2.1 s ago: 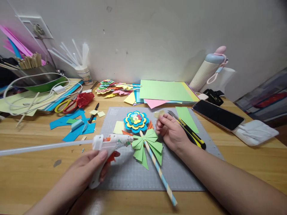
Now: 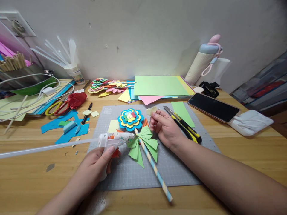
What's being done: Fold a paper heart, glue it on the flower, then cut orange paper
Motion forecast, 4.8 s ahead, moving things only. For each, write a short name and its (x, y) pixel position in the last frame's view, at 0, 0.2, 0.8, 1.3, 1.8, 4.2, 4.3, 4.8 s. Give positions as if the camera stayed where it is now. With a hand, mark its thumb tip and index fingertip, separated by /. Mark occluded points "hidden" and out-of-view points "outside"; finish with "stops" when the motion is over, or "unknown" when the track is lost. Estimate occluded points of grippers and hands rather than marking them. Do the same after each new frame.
white hot glue gun: (111, 142) (111, 142) (111, 141) (112, 140) (116, 141) outside stops
left hand: (116, 145)/(109, 169) (116, 146)/(113, 167) (116, 147)/(111, 167) (120, 145)/(117, 158) (125, 149)/(121, 160) (93, 131)/(93, 113) (116, 127)/(118, 111) (135, 111)/(132, 109)
right hand: (152, 113)/(155, 117) (152, 113)/(155, 117) (152, 113)/(155, 117) (152, 113)/(155, 117) (153, 113)/(156, 117) (153, 112)/(152, 118) (157, 111)/(155, 116) (158, 111)/(156, 114)

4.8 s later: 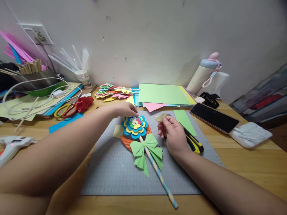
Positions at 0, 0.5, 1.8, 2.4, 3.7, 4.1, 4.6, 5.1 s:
paper flower with striped stem and green bow: (140, 138) (123, 155) (122, 157) (127, 156) stops
pale yellow paper heart: (161, 118) (147, 130) (127, 162) (131, 159) stops
left hand: (140, 117)/(137, 115) (107, 132)/(104, 130) (119, 148)/(118, 157) (121, 154)/(123, 155) (121, 154)/(123, 151) stops
right hand: (163, 118)/(161, 122) (150, 130)/(151, 137) (141, 168)/(133, 167) (140, 165)/(136, 163) (138, 175)/(127, 163) (141, 174)/(129, 164) (144, 176)/(133, 171) (145, 173)/(130, 165)

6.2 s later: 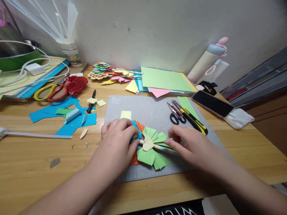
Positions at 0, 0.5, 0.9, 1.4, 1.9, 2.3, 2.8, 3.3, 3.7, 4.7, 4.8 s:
paper flower with striped stem and green bow: (140, 141) (140, 138) (166, 61) (143, 85) (139, 89) (141, 88) (136, 86) (141, 97) (141, 101) (138, 97) (141, 97)
pale yellow paper heart: (148, 143) (148, 140) (170, 76) (145, 98) (143, 102) (144, 100) (140, 100) (149, 112) (151, 116) (145, 111) (148, 111)
left hand: (136, 139)/(137, 137) (127, 123)/(129, 113) (130, 90)/(121, 85) (150, 96)/(141, 95) (149, 97)/(146, 97) (153, 100)/(146, 98) (145, 100)/(140, 99) (150, 113)/(142, 107) (154, 117)/(146, 103) (148, 112)/(143, 107) (149, 112)/(144, 109)
right hand: (167, 141)/(173, 143) (174, 153)/(181, 161) (175, 116)/(167, 122) (150, 134)/(144, 135) (147, 140)/(143, 138) (147, 138)/(145, 135) (149, 135)/(143, 134) (176, 113)/(181, 109) (169, 116)/(173, 110) (172, 114)/(175, 105) (171, 113)/(170, 107)

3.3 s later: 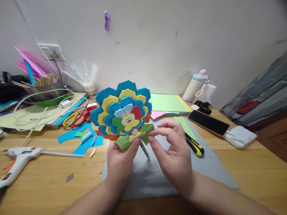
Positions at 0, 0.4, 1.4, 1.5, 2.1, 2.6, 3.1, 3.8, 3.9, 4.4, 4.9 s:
paper flower with striped stem and green bow: (131, 127) (130, 130) (130, 126) (132, 126) (138, 127) (136, 129) (138, 130) (138, 129) (138, 129) (124, 119) (134, 116)
pale yellow paper heart: (136, 136) (136, 139) (134, 135) (136, 135) (139, 140) (137, 141) (137, 141) (132, 134) (131, 132) (128, 128) (136, 123)
left hand: (138, 136)/(135, 132) (139, 139)/(135, 130) (137, 136)/(135, 131) (138, 135)/(137, 133) (144, 140)/(141, 135) (141, 141)/(138, 134) (141, 142)/(139, 133) (142, 144)/(140, 138) (142, 144)/(139, 138) (131, 129)/(129, 126) (128, 127)/(121, 118)
right hand: (151, 137)/(152, 135) (147, 139)/(148, 135) (150, 138)/(149, 132) (150, 137)/(147, 134) (148, 134)/(146, 136) (146, 143)/(139, 142) (144, 142)/(140, 144) (145, 140)/(140, 143) (145, 139)/(139, 143) (150, 135)/(149, 130) (145, 145)/(141, 154)

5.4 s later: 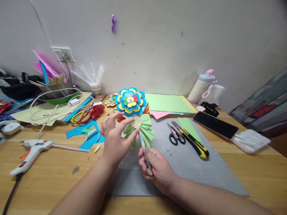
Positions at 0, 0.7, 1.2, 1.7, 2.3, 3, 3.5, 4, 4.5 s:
paper flower with striped stem and green bow: (135, 116) (135, 115) (133, 117) (131, 118) (133, 118) (134, 118) (132, 117) (135, 116) (142, 108)
pale yellow paper heart: (137, 124) (137, 124) (134, 125) (133, 127) (135, 127) (135, 125) (133, 126) (136, 124) (142, 114)
left hand: (136, 128)/(135, 120) (132, 126)/(119, 115) (135, 125)/(134, 124) (134, 127)/(131, 126) (130, 123)/(135, 123) (136, 126)/(134, 125) (135, 126)/(133, 123) (135, 125)/(134, 123) (141, 128)/(140, 127)
right hand: (145, 147)/(141, 155) (145, 147)/(140, 156) (140, 149)/(135, 157) (138, 153)/(132, 160) (139, 151)/(133, 159) (139, 149)/(134, 156) (138, 151)/(134, 160) (141, 148)/(134, 156) (143, 136)/(139, 140)

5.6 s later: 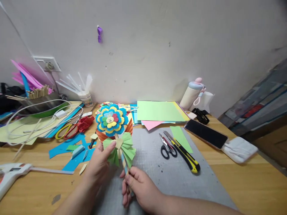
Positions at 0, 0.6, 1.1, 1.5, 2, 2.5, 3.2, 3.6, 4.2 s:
paper flower with striped stem and green bow: (115, 135) (120, 139) (123, 139) (129, 146) (128, 146) (128, 143) (128, 143) (128, 144) (125, 146)
pale yellow paper heart: (119, 143) (121, 147) (123, 148) (130, 154) (129, 154) (130, 151) (129, 153) (129, 154) (126, 156)
left hand: (117, 141)/(116, 138) (123, 146)/(122, 143) (125, 150)/(118, 140) (131, 153)/(127, 146) (131, 153)/(127, 146) (128, 149)/(131, 146) (130, 154)/(131, 155) (130, 153)/(131, 154) (130, 156)/(130, 154)
right hand: (126, 172)/(123, 177) (121, 188)/(119, 185) (121, 189)/(119, 185) (125, 206)/(124, 201) (124, 206)/(126, 206) (124, 199)/(127, 204) (123, 202)/(126, 206) (123, 203)/(127, 207) (127, 202)/(128, 205)

